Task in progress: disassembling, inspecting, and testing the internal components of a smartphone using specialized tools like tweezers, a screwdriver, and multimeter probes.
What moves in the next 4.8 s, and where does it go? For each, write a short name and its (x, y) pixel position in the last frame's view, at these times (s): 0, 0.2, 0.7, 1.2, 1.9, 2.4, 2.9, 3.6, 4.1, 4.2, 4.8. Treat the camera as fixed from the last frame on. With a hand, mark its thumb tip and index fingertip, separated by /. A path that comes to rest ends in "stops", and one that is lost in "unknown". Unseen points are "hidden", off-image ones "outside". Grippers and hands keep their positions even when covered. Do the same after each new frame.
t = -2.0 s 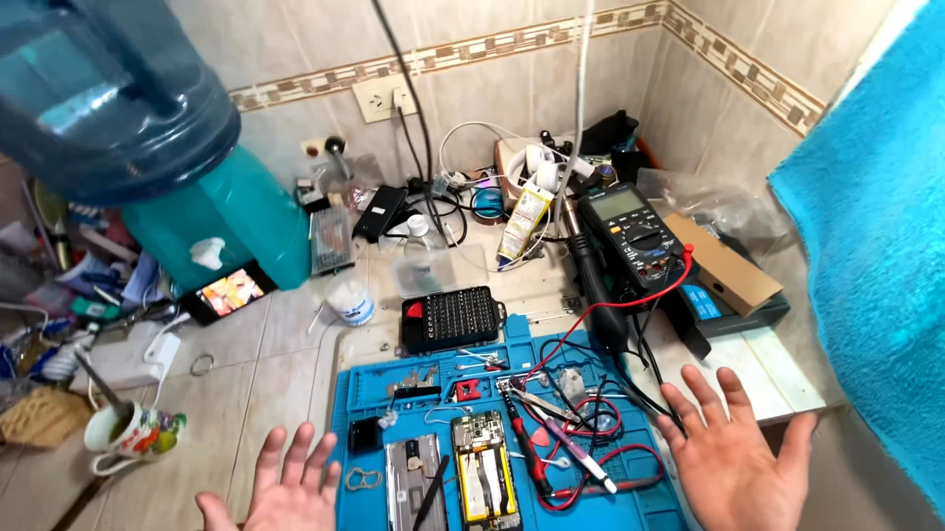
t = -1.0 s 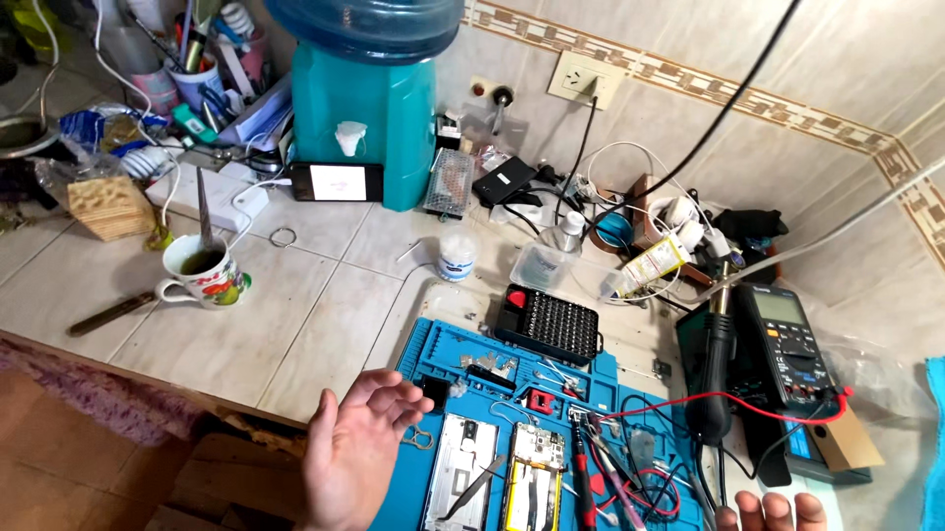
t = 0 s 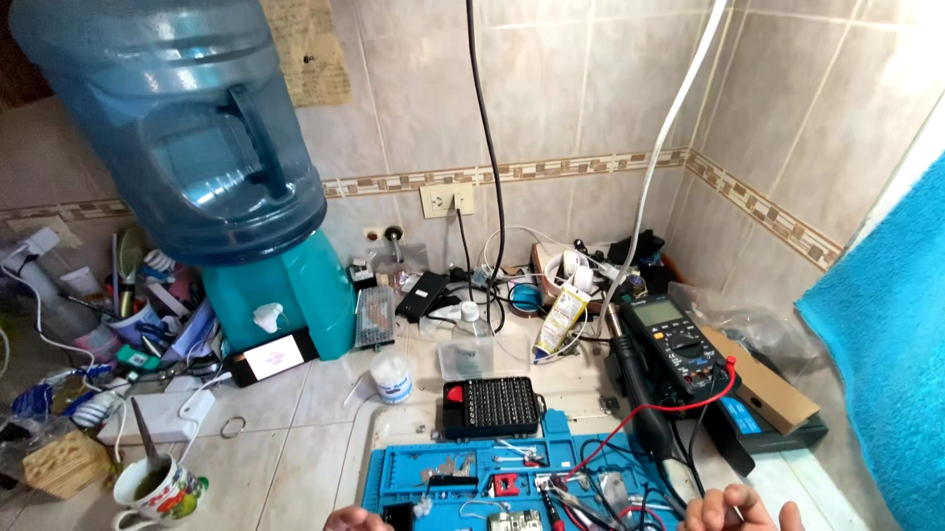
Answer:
red and black precision screwdriver: (552, 512) (552, 512) (552, 512) (552, 512) (552, 512) (563, 527) (564, 525) outside outside outside outside
small metal screwdriver bit: hidden hidden hidden hidden (542, 473) (544, 491) (537, 485) (477, 444) (479, 404) (479, 405) hidden
left hand: (308, 527)/(360, 501) outside/(354, 500) (479, 484)/(484, 433) outside (450, 509)/(454, 513) (464, 513)/(469, 515) (519, 466)/(536, 475) (487, 415)/(486, 411) (479, 395)/(479, 392) (479, 395)/(479, 392) (467, 400)/(480, 392)
right hand: (791, 505)/(729, 501) (783, 492)/(721, 489) outside/(517, 493) outside outside outside outside outside outside outside outside

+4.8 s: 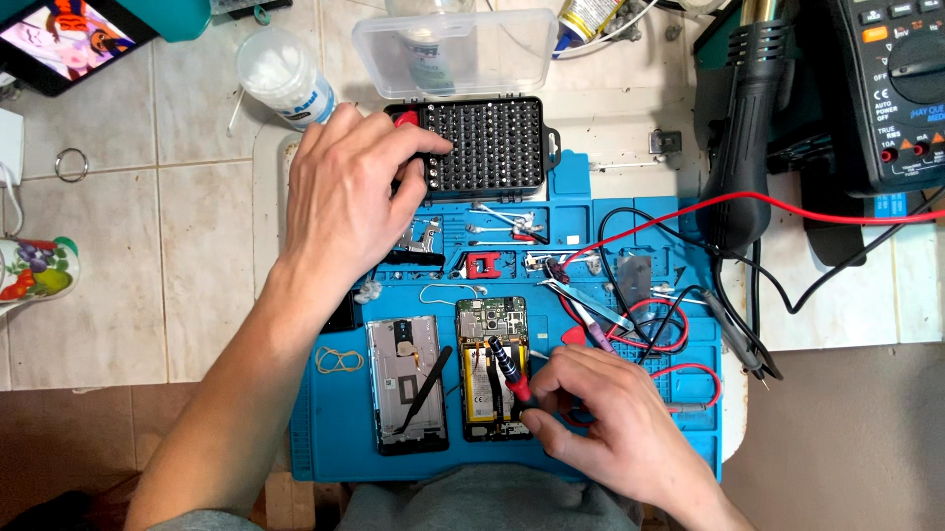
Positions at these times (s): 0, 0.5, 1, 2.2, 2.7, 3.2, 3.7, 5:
red and black precision screwdriver: (518, 385) (512, 386) (516, 383) (794, 363) (753, 362) (701, 344) (727, 353) (536, 401)
left hand: (414, 158)/(438, 144) (429, 151)/(437, 129) (435, 149)/(460, 136) (425, 170)/(461, 135) (421, 167)/(467, 132) unknown
right hand: (526, 413)/(548, 410) (520, 414)/(543, 412) (521, 410)/(543, 406) (773, 381)/(788, 394) (738, 381)/(754, 391) (692, 368)/(708, 368) (708, 371)/(731, 376) (539, 430)/(541, 423)

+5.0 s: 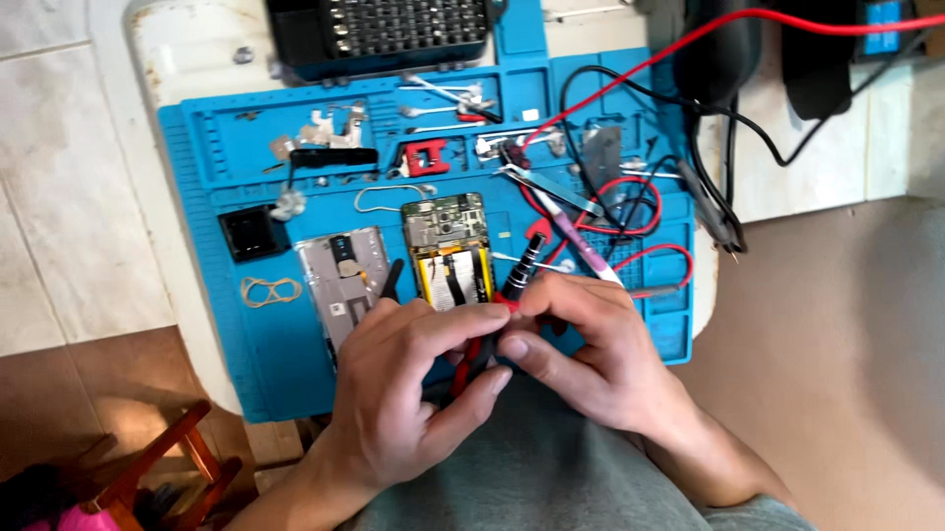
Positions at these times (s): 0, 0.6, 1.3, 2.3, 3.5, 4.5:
red and black precision screwdriver: (502, 310) (495, 361) (514, 374) (527, 366) (404, 271) (199, 300)
left hand: (508, 363)/(492, 311) (472, 392)/(515, 373) (485, 414)/(528, 386) (508, 392)/(545, 377) (409, 316)/(424, 283) (234, 347)/(229, 306)
right hand: (508, 340)/(510, 333) (592, 199)/(600, 137) (586, 190)/(630, 130) (599, 205)/(624, 142) (631, 286)/(646, 279) (431, 363)/(423, 270)

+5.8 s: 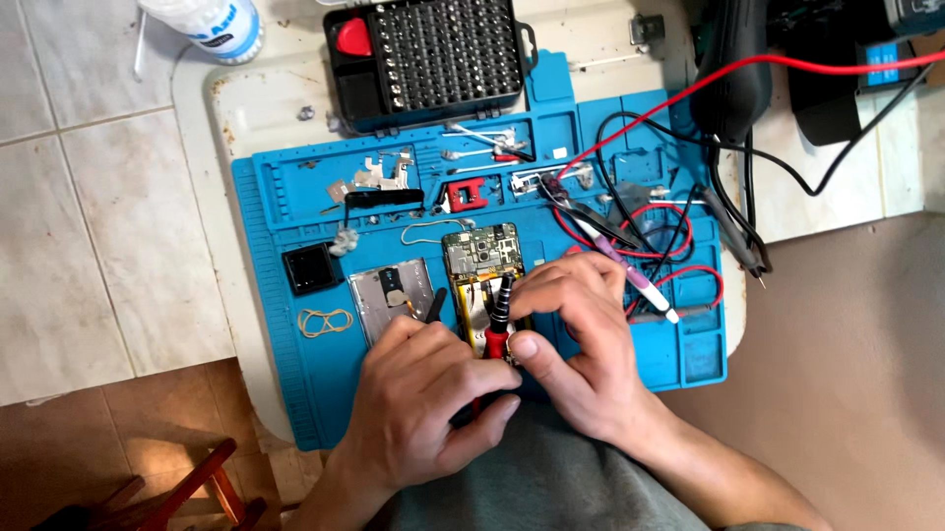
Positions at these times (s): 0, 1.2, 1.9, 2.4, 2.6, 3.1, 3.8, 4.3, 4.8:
red and black precision screwdriver: (496, 339) (600, 260) (501, 227) (525, 235) (569, 232) (574, 237) (605, 251) (590, 337) (571, 329)
left hand: (518, 386)/(510, 380) (358, 336)/(345, 302) (307, 306)/(302, 285) (325, 283)/(295, 234) (323, 279)/(288, 233) (311, 293)/(275, 248) (292, 294)/(273, 261) (388, 372)/(371, 347) (425, 397)/(398, 356)
right hand: (519, 338)/(511, 321) (601, 243)/(590, 238) (472, 230)/(474, 185) (493, 239)/(496, 179) (529, 234)/(537, 177) (539, 240)/(541, 192) (572, 254)/(570, 226) (546, 359)/(562, 332) (534, 351)/(564, 332)

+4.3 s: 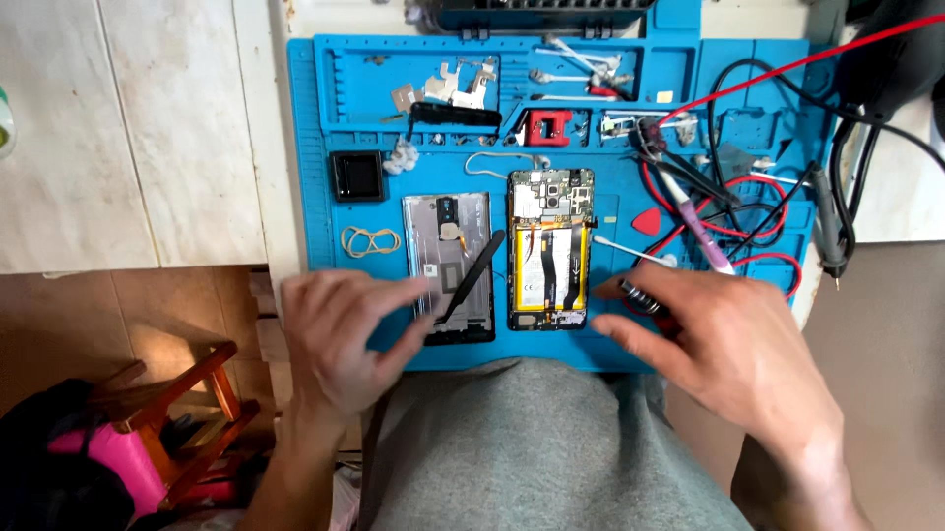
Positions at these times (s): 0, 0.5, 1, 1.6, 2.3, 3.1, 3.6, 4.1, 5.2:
red and black precision screwdriver: (654, 310) (634, 298) (655, 309) (660, 333) (696, 350) (699, 365) (831, 302) (772, 324) (710, 284)
left hand: (430, 309)/(417, 280) (464, 341)/(444, 294) (469, 341)/(458, 296) (510, 338)/(509, 296) (514, 326)/(521, 303) (522, 319)/(530, 304) (541, 332)/(545, 316) (723, 331)/(724, 332) (692, 326)/(694, 329)
right hand: (603, 324)/(621, 299) (590, 314)/(622, 299) (607, 325)/(601, 275) (613, 350)/(593, 259) (658, 288)/(592, 247) (667, 315)/(597, 269) (760, 303)/(776, 286) (738, 309)/(731, 296) (714, 302)/(736, 283)

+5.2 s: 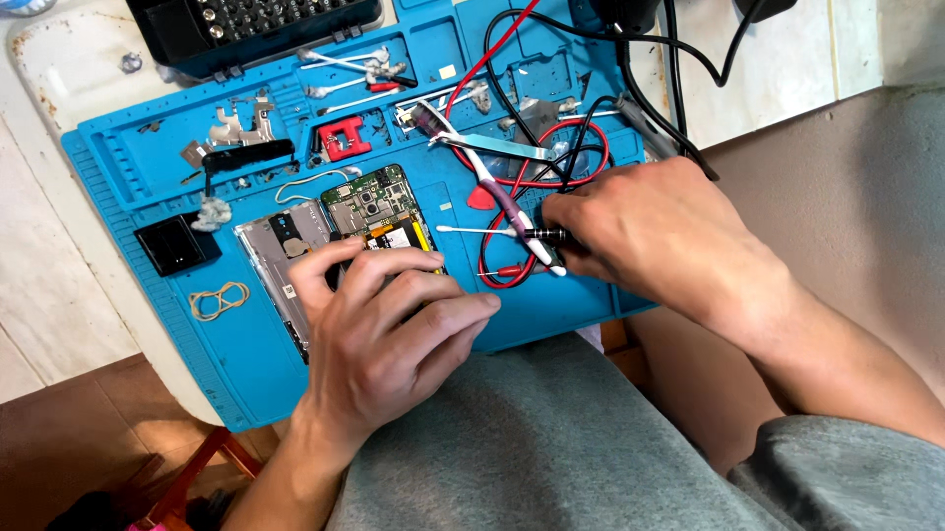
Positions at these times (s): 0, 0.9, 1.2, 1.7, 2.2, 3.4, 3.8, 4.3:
red and black precision screwdriver: (564, 237) (550, 299) (502, 336) (481, 338) (467, 350) (269, 380) (200, 391) (200, 405)
small metal screwdriver bit: hidden (484, 302) (434, 357) (388, 361) (385, 354) (248, 297) (118, 288) (118, 307)
left hand: (486, 302)/(493, 303) (477, 349)/(457, 319) (433, 374)/(416, 358) (375, 367)/(381, 353) (370, 365)/(373, 349) (264, 420)/(308, 372) (205, 405)/(211, 390) (206, 429)/(206, 409)
right hand: (573, 254)/(586, 229) (526, 328)/(529, 290) (457, 361)/(460, 337) (444, 357)/(482, 332) (424, 366)/(432, 334) (220, 390)/(273, 355) (303, 325)/(317, 322) (306, 344)/(307, 336)

